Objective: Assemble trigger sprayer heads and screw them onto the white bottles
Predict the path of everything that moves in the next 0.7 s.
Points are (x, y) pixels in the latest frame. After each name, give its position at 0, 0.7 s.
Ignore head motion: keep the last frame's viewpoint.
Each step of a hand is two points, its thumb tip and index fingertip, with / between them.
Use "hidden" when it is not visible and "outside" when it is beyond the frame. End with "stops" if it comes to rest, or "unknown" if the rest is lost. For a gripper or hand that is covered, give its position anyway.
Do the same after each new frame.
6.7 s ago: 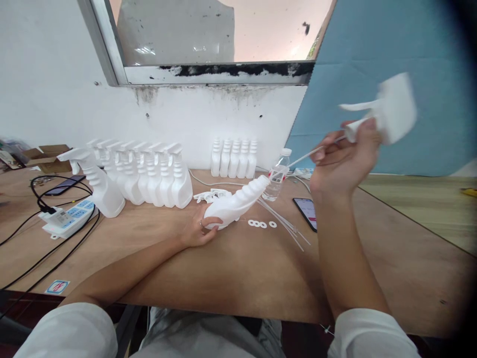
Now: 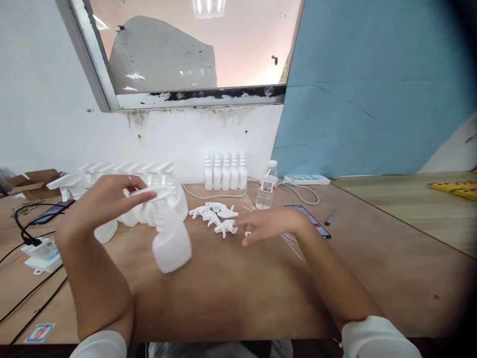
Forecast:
white plastic bottle: (171, 242) (101, 223)
white trigger sprayer head with dip tube: (157, 194) (76, 185)
left hand: (157, 193)/(145, 197) (85, 183)/(72, 194)

